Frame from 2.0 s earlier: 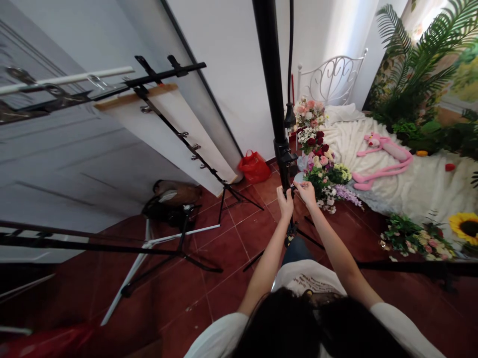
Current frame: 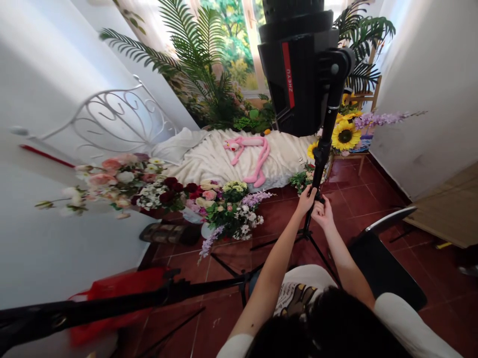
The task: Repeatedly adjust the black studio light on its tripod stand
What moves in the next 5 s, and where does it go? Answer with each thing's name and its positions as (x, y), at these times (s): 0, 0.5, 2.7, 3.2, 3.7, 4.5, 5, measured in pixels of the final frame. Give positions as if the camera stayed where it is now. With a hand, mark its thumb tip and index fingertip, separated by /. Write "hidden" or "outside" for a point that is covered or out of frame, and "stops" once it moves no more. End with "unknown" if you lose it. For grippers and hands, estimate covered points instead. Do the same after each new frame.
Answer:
black studio light with red stripe on tripod stand: (299, 85) (299, 86) (299, 133) (300, 132) stops
left hand: (316, 187)/(317, 188) (316, 188)/(318, 187) (306, 182)/(317, 184) unknown
right hand: (320, 195)/(325, 207) (320, 204)/(328, 203) (305, 178)/(314, 175) (314, 197)/(321, 183) (325, 199)/(329, 199) (321, 200)/(327, 197) (322, 201)/(326, 202)

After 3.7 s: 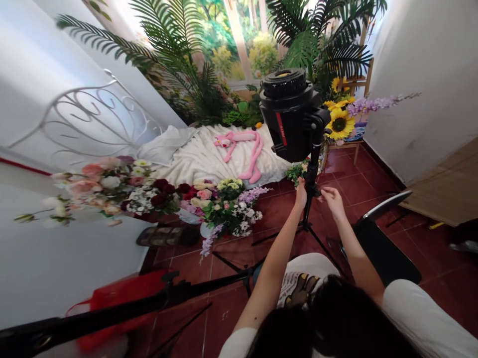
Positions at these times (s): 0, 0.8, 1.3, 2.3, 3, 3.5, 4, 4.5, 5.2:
black studio light with red stripe on tripod stand: (290, 117) (290, 117) (291, 118) (280, 152) stops
black studio light with round reflector on tripod stand: (163, 297) (163, 297) (163, 297) (163, 297) (39, 298) (32, 304) (41, 299) (29, 306) (52, 293)
right hand: (322, 190)/(325, 189) (317, 191)/(324, 187) (318, 192)/(322, 193) (247, 233)/(253, 231) (153, 284)/(181, 268) unknown

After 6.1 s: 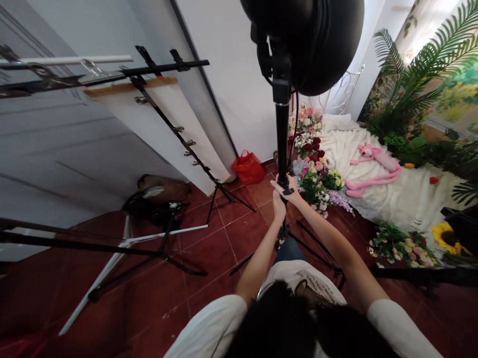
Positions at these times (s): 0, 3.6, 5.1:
black studio light with red stripe on tripod stand: (463, 227) (463, 227) outside
black studio light with round reflector on tripod stand: (282, 164) (286, 196) (286, 196)
left hand: (275, 191)/(283, 188) (311, 226)/(308, 223) (431, 275)/(431, 275)
right hand: (267, 176)/(272, 174) (350, 244)/(342, 243) (428, 293)/(424, 308)

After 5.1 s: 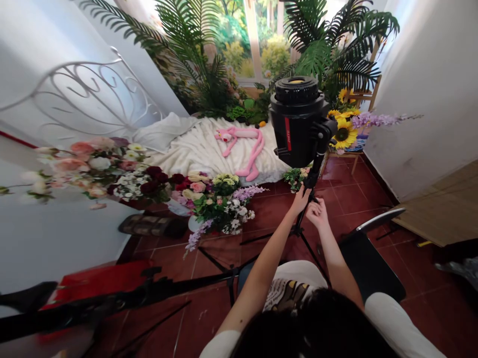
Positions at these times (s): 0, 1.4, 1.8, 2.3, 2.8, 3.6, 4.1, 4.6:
black studio light with red stripe on tripod stand: (299, 124) (291, 123) (303, 71) (302, 73) (296, 74) (297, 73) (294, 72) (291, 70)

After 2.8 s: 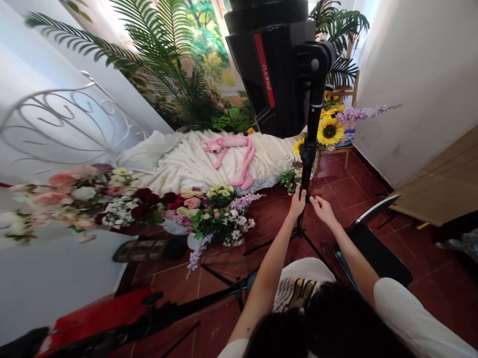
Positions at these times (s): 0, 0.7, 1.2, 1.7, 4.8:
black studio light with round reflector on tripod stand: (146, 324) (146, 324) (146, 324) (146, 324) (85, 327)
right hand: (310, 199)/(317, 206) (310, 199)/(318, 205) (307, 197)/(314, 205) (310, 194)/(314, 206) (146, 332)/(134, 321)

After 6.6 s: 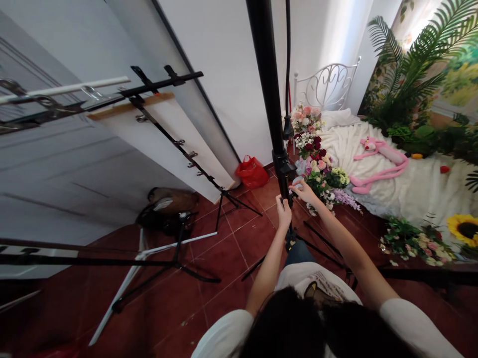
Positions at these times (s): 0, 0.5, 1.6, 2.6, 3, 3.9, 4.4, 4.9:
black studio light with round reflector on tripod stand: (279, 157) (279, 156) (280, 155) (292, 202) stops
right hand: (290, 188)/(294, 187) (296, 191)/(290, 193) (297, 193)/(299, 200) (442, 300)/(436, 295) (452, 299)/(444, 310) (448, 298)/(465, 303) outside (471, 257)/outside

